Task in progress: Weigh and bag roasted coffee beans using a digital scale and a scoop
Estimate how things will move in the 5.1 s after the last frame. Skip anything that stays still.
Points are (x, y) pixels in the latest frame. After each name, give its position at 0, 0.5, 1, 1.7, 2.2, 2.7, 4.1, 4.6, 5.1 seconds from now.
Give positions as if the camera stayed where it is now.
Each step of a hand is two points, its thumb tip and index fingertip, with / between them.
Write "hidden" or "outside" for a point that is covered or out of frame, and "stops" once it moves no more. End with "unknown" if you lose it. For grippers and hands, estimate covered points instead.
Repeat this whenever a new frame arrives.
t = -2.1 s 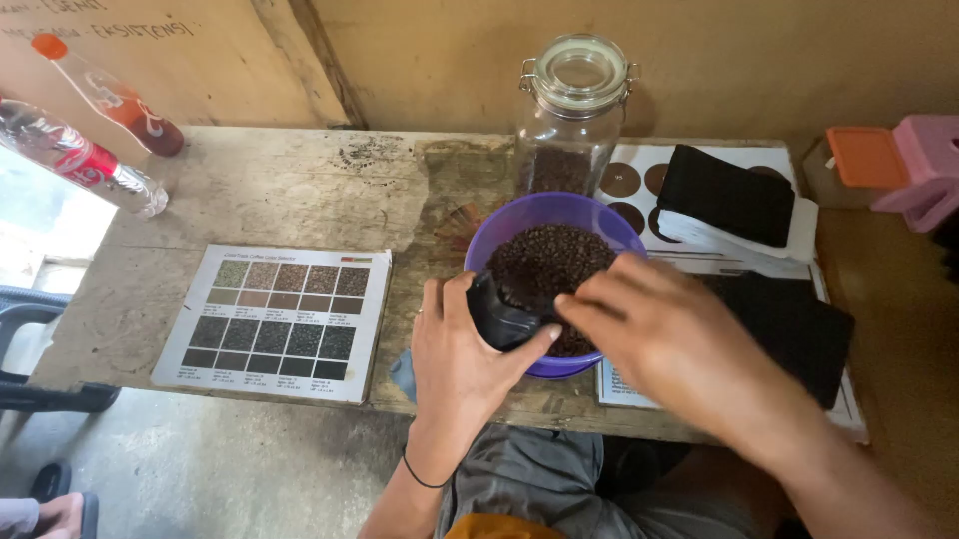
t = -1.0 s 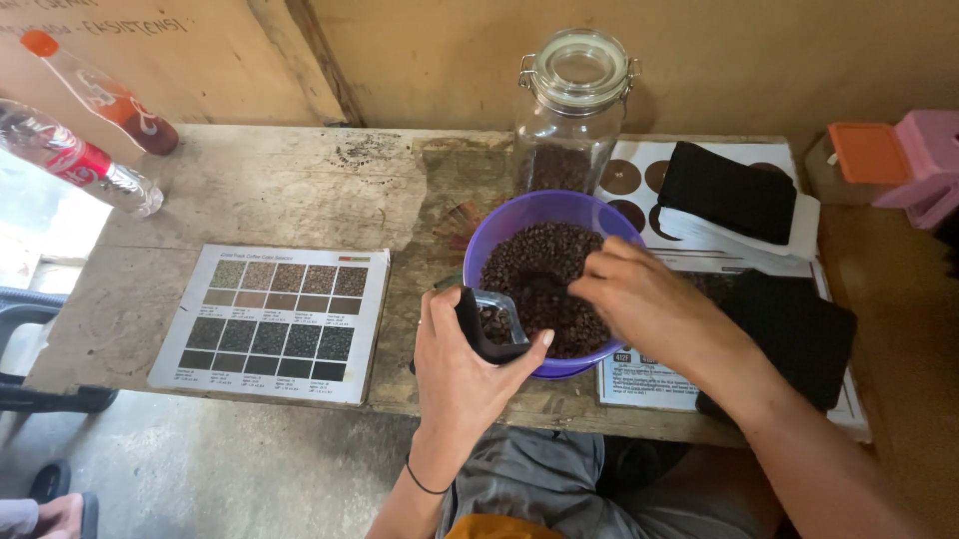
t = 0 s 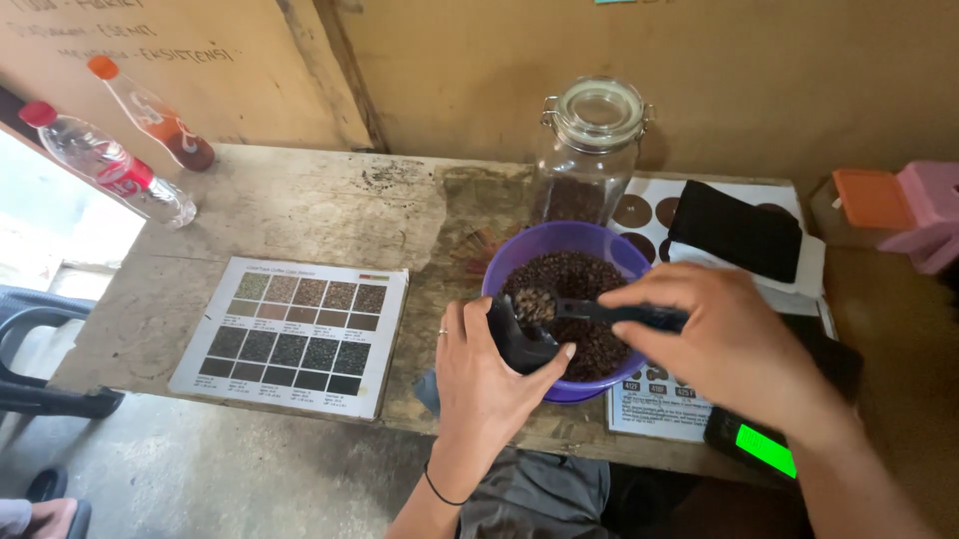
black foil-lined pouch: (520, 337) (513, 339) (513, 338) (646, 360) (801, 310) (839, 288) (912, 350) (902, 352) (900, 353)
black double-ended coffee scoop: (590, 311) (555, 333) (599, 275) (630, 303) stops
left hand: (568, 349)/(495, 309) (557, 350)/(492, 315) (569, 350)/(486, 311) (726, 390)/(627, 327) (888, 328)/(782, 292) (931, 303)/(819, 264) (855, 331)/(862, 323) stops
right hand: (617, 330)/(599, 306) (609, 378)/(577, 347) (627, 291)/(611, 270) (706, 384)/(704, 372) (784, 412)/(813, 423) (827, 405)/(843, 402) outside (938, 372)/(944, 379) (945, 373)/outside

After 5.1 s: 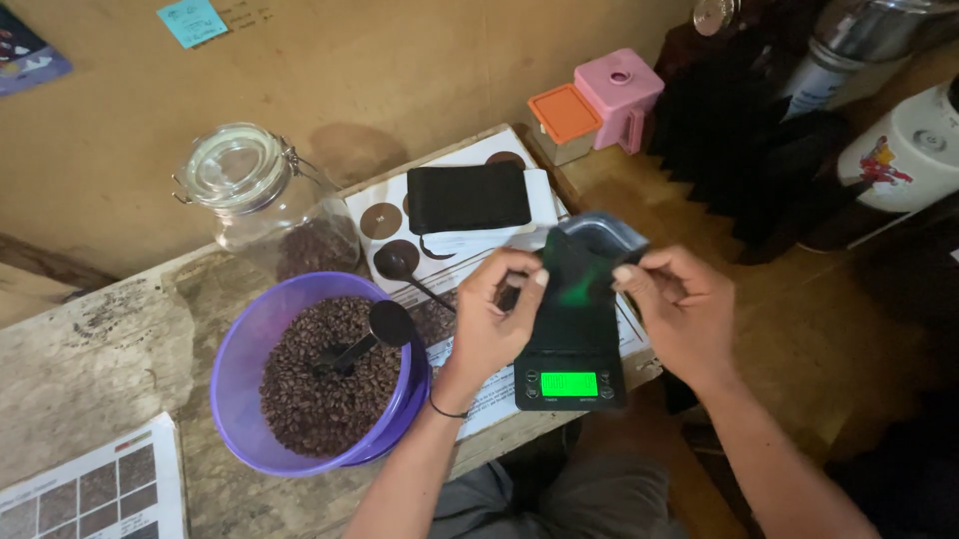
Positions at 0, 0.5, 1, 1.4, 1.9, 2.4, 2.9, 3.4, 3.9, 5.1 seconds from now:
left hand: (543, 273)/(540, 269) (525, 266)/(530, 265) (536, 271)/(537, 271) (542, 272)/(542, 273) (537, 268)/(537, 267) (529, 267)/(529, 270) (536, 268)/(536, 270) (536, 271)/(537, 270) (533, 279)/(538, 275) (520, 272)/(515, 229)
right hand: (621, 271)/(638, 271) (605, 281)/(619, 261) (620, 274)/(635, 270) (607, 279)/(622, 277) (616, 273)/(627, 279) (612, 279)/(622, 275) (615, 275)/(622, 268) (617, 285)/(622, 278) (611, 290)/(614, 281) (641, 269)/(638, 251)

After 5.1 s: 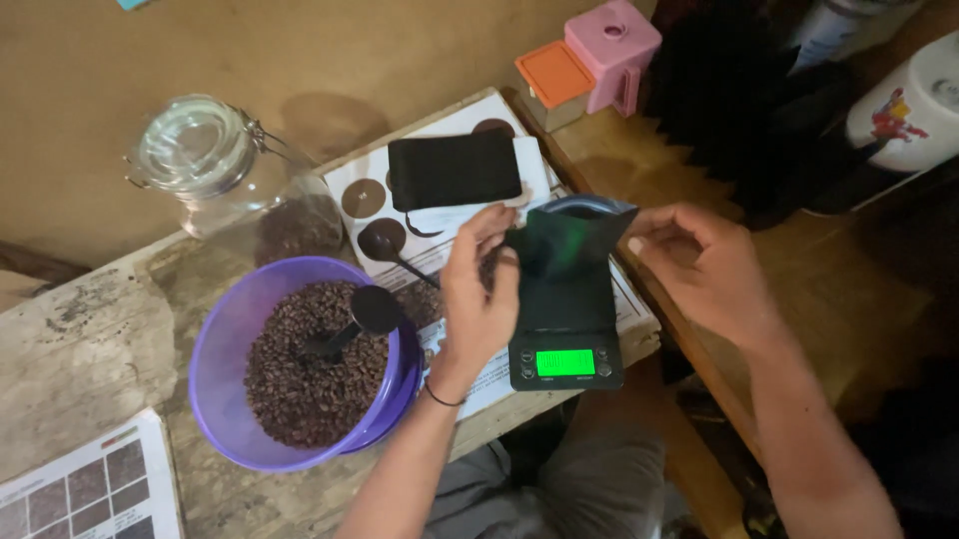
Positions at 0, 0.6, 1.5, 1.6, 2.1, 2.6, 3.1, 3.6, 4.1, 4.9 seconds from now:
black foil-lined pouch: (574, 246) (537, 310) (301, 513) (275, 514) (242, 489) (233, 458) (233, 455) (212, 479) (286, 446) (551, 276)
black double-ended coffee scoop: (348, 331) (348, 331) (320, 353) (325, 349) (309, 342) (183, 456) (206, 415) (317, 359) (351, 333) (351, 333)
left hand: (509, 252)/(501, 206) (598, 353)/(506, 263) outside/(253, 493) (296, 532)/(219, 531) (262, 499)/(170, 522) (253, 467)/(166, 492) (256, 459)/(172, 488) (242, 477)/(164, 495) (324, 450)/(250, 466) (489, 300)/(496, 296)
right hand: (637, 243)/(634, 224) (555, 340)/(571, 354) (341, 351)/(336, 358) (355, 340)/(342, 352) (331, 344)/(306, 335) (228, 463)/(182, 450) (267, 410)/(211, 414) (338, 359)/(317, 347) (337, 520)/(338, 485) (594, 280)/(591, 286)

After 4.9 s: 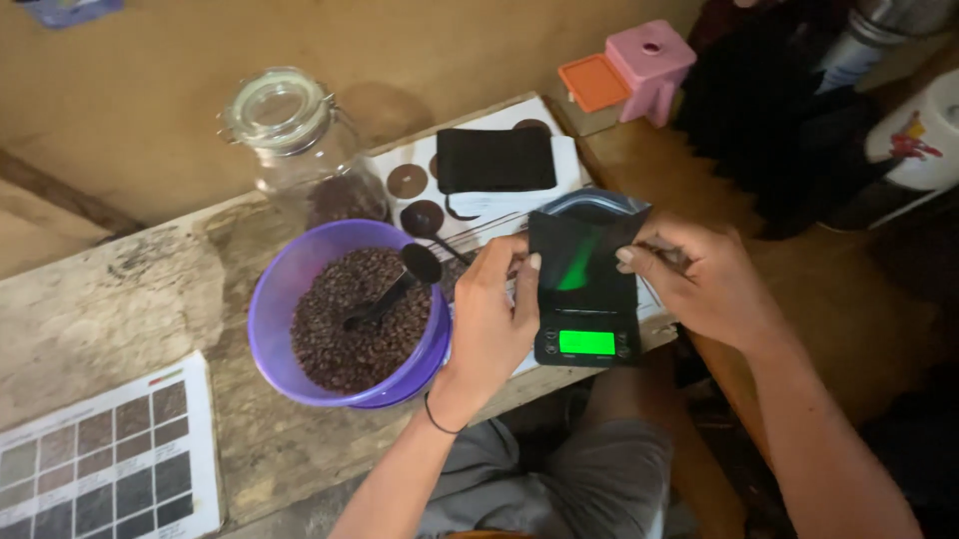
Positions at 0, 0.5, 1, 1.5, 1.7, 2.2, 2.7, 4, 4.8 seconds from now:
black foil-lined pouch: (584, 247) (608, 241) (607, 243) (604, 240) (604, 240) (604, 240) (620, 235) (634, 276) (626, 278)
left hand: (530, 260)/(536, 256) (565, 239)/(570, 239) (563, 242)/(568, 237) (538, 242)/(539, 233) (534, 241)/(537, 232) (537, 239)/(540, 227) (612, 244)/(599, 213) (630, 250)/(634, 244) (637, 232)/(645, 226)
right hand: (625, 250)/(623, 254) (640, 246)/(644, 245) (643, 245)/(645, 240) (646, 248)/(647, 239) (650, 248)/(650, 239) (656, 250)/(652, 239) (643, 234)/(670, 241) (650, 254)/(655, 241) (666, 249)/(673, 253)

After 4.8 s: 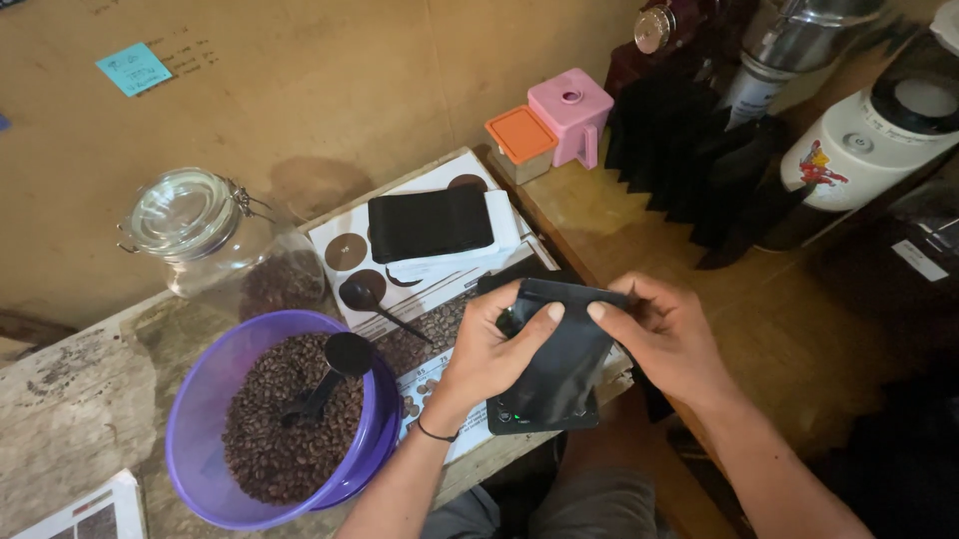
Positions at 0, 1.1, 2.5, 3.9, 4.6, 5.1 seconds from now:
black foil-lined pouch: (559, 347) (570, 363) (655, 279) (762, 232) (762, 242) (762, 242)
left hand: (557, 307)/(564, 299) (569, 323)/(570, 322) (619, 290)/(607, 304) (733, 260)/(716, 250) (702, 271)/(700, 262) (466, 275)/(448, 232)
right hand: (593, 316)/(600, 319) (589, 327)/(594, 334) (713, 243)/(703, 239) (724, 271)/(773, 263) (717, 281)/(755, 273) (559, 275)/(563, 277)

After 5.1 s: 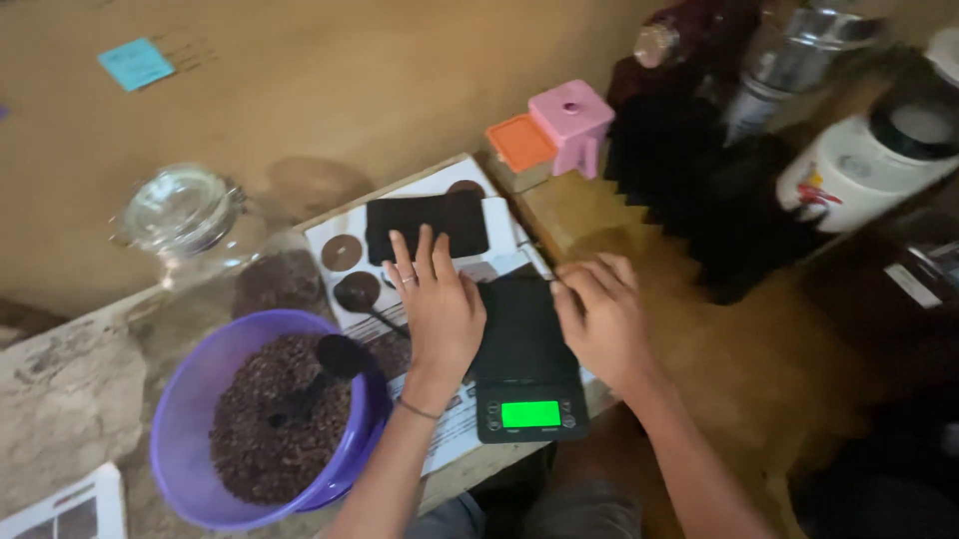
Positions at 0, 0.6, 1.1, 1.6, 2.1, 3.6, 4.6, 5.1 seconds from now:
black foil-lined pouch: (427, 226) (427, 226) (429, 227) (535, 249) (536, 269) (499, 278) stops
left hand: (462, 281)/(446, 238) (428, 280)/(425, 247) (427, 262)/(438, 246) (469, 269)/(471, 263) (487, 284)/(487, 284) (499, 302)/(496, 303) (494, 302)/(517, 286) (500, 308)/(514, 273)
right hand: (554, 285)/(559, 288) (467, 259)/(457, 259) (484, 240)/(477, 237) (580, 223)/(585, 201) (537, 256)/(543, 248) (496, 312)/(499, 298) (510, 309)/(513, 307) (521, 308)/(521, 314)

